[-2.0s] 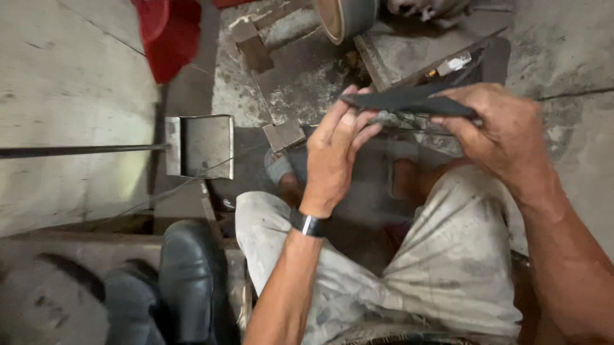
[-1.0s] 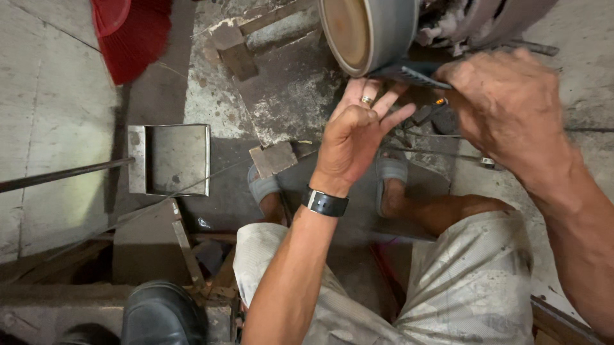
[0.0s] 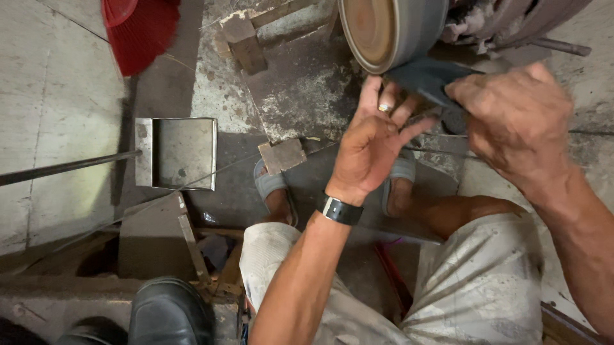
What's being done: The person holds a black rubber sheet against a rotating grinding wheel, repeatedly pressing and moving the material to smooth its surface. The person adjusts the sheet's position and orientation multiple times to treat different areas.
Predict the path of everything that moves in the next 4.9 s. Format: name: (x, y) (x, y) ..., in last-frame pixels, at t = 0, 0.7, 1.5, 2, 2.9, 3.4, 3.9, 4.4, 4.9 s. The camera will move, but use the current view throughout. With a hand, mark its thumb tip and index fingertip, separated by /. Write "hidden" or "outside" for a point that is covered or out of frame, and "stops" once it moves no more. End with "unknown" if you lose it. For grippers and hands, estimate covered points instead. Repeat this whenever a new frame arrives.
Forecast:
black ribbed rubber sheet: (436, 81) (450, 94) (430, 83) (468, 117) (422, 78) (442, 88) (445, 68) (417, 73) (438, 92)
left hand: (393, 131)/(389, 69) (392, 127)/(396, 83) (383, 117)/(392, 72) (403, 134)/(418, 73) (377, 106)/(386, 54) (384, 116)/(379, 103) (374, 111)/(395, 82) (369, 104)/(367, 113) (407, 112)/(403, 92)
right hand: (476, 87)/(451, 90) (497, 101)/(472, 102) (462, 95)/(439, 89) (505, 149)/(487, 142) (450, 79)/(429, 78) (471, 104)/(458, 101) (466, 88)/(444, 87) (434, 67)/(436, 75) (452, 103)/(476, 94)

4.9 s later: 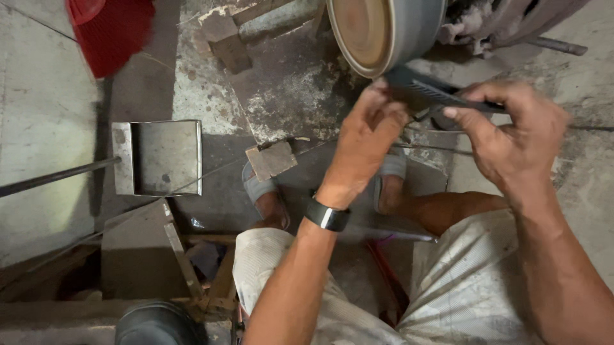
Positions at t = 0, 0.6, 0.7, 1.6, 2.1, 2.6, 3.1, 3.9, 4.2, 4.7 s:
black ribbed rubber sheet: (434, 93) (402, 105) (400, 100) (367, 81) (364, 86) (360, 89) (356, 90) (352, 111) (363, 146) (384, 123)
left hand: (402, 114)/(398, 92) (368, 119)/(355, 113) (362, 115)/(356, 104) (338, 108)/(328, 87) (330, 107)/(325, 93) (324, 107)/(320, 94) (317, 106)/(315, 96) (308, 109)/(316, 105) (319, 104)/(334, 98) (322, 106)/(352, 82)
right hand: (449, 104)/(473, 94) (431, 108)/(439, 79) (422, 98)/(438, 67) (406, 66)/(429, 62) (395, 73)/(423, 74) (390, 78)/(419, 77) (383, 79)/(413, 82) (377, 121)/(400, 107) (374, 135)/(373, 103) (387, 124)/(400, 115)

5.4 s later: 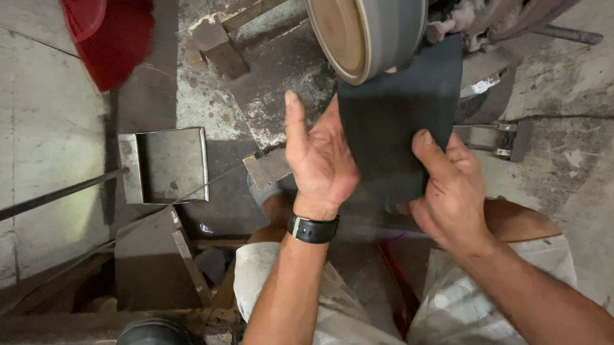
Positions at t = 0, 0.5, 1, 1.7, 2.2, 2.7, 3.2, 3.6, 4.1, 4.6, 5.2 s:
black ribbed rubber sheet: (395, 125) (396, 120) (391, 134) (362, 121) (386, 125) (389, 131) (351, 118) (390, 129) (380, 121) (399, 136) (363, 124)
left hand: (283, 89)/(358, 62) (285, 100)/(360, 85) (371, 134)/(377, 109) (330, 114)/(335, 91) (351, 123)/(360, 93) (350, 132)/(342, 90) (309, 115)/(305, 73) (347, 129)/(344, 90) (341, 116)/(342, 80) (358, 138)/(358, 100) (330, 120)/(337, 84)
right hand: (418, 130)/(414, 119) (416, 135)/(419, 114) (380, 158)/(384, 133) (387, 125)/(381, 110) (390, 141)/(386, 114) (409, 145)/(404, 125) (360, 123)/(356, 107) (407, 152)/(404, 126) (413, 141)/(414, 130) (405, 148)/(406, 119) (372, 124)/(374, 109)

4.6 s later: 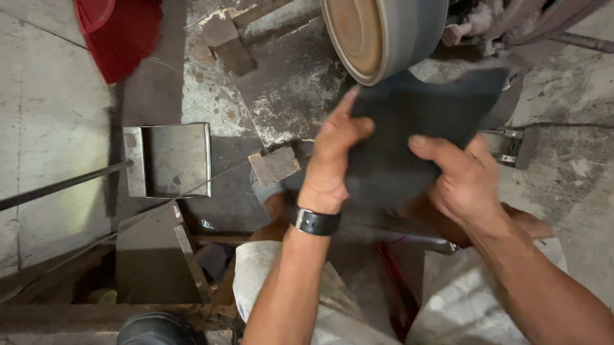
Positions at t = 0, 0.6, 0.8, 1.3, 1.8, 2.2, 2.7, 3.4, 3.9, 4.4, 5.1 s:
black ribbed rubber sheet: (408, 134) (372, 121) (348, 117) (307, 126) (338, 183) (365, 144) (345, 157) (359, 139) (342, 115) (391, 129) (348, 116)
left hand: (366, 135)/(368, 97) (339, 115)/(348, 80) (317, 118)/(322, 84) (272, 127)/(285, 105) (278, 104)/(344, 94) (299, 82)/(345, 70) (285, 94)/(348, 83) (296, 97)/(330, 73) (271, 80)/(311, 67) (314, 96)/(357, 89) (318, 112)/(323, 101)
right hand: (414, 146)/(415, 117) (381, 121)/(383, 107) (364, 125)/(368, 113) (316, 124)/(317, 103) (349, 184)/(334, 160) (373, 138)/(358, 118) (348, 153)/(341, 133) (367, 143)/(363, 119) (356, 113)/(348, 88) (406, 134)/(407, 121) (363, 111)/(363, 95)

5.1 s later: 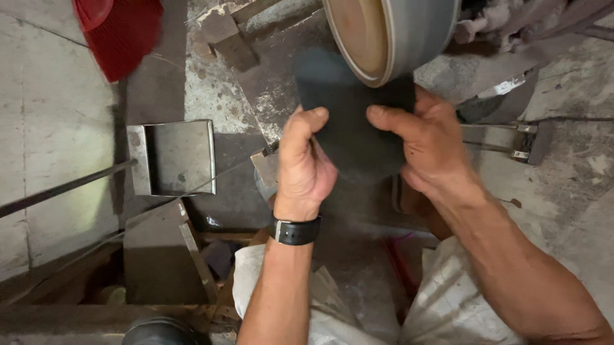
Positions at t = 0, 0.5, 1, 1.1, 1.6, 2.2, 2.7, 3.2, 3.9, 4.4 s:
black ribbed rubber sheet: (355, 117) (395, 119) (411, 133) (405, 127) (385, 116) (408, 135) (405, 130) (400, 126) (374, 142) (334, 173)
left hand: (323, 114)/(328, 102) (357, 120)/(349, 117) (380, 125)/(383, 93) (373, 118)/(370, 83) (349, 109)/(359, 83) (377, 140)/(390, 104) (374, 116)/(382, 103) (376, 105)/(379, 101) (370, 135)/(374, 124) (317, 125)/(350, 95)
right hand: (370, 112)/(371, 94) (410, 121)/(417, 110) (412, 157)/(412, 128) (410, 153)/(409, 121) (385, 143)/(377, 124) (407, 153)/(412, 128) (410, 138)/(414, 142) (417, 119)/(425, 118) (513, 218)/(407, 140) (367, 185)/(357, 164)

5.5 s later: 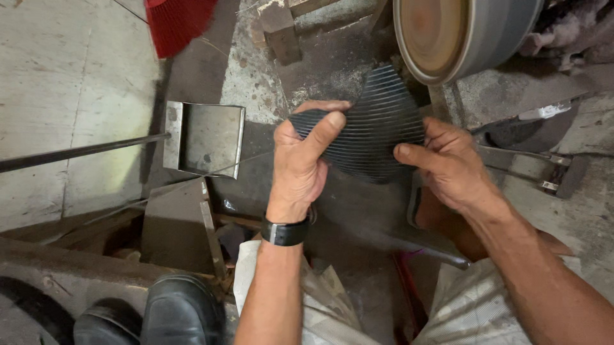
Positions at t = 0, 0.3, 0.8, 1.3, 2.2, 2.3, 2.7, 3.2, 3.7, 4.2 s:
black ribbed rubber sheet: (369, 132) (372, 143) (390, 166) (410, 149) (435, 114) (432, 114) (425, 111) (416, 105) (405, 100) (416, 89)
left hand: (339, 118)/(336, 107) (350, 129)/(339, 113) (378, 150)/(378, 132) (362, 122)/(359, 107) (390, 82)/(382, 63) (388, 79)/(381, 62) (386, 73)/(376, 55) (380, 67)/(369, 46) (374, 70)/(369, 55) (382, 83)/(379, 83)
right hand: (396, 149)/(397, 128) (395, 150)/(392, 127) (406, 146)/(404, 125) (430, 136)/(436, 119) (448, 116)/(487, 99) (444, 114)/(481, 98) (436, 112)/(472, 105) (428, 111)/(461, 105) (411, 108)/(442, 102) (438, 98)/(466, 89)

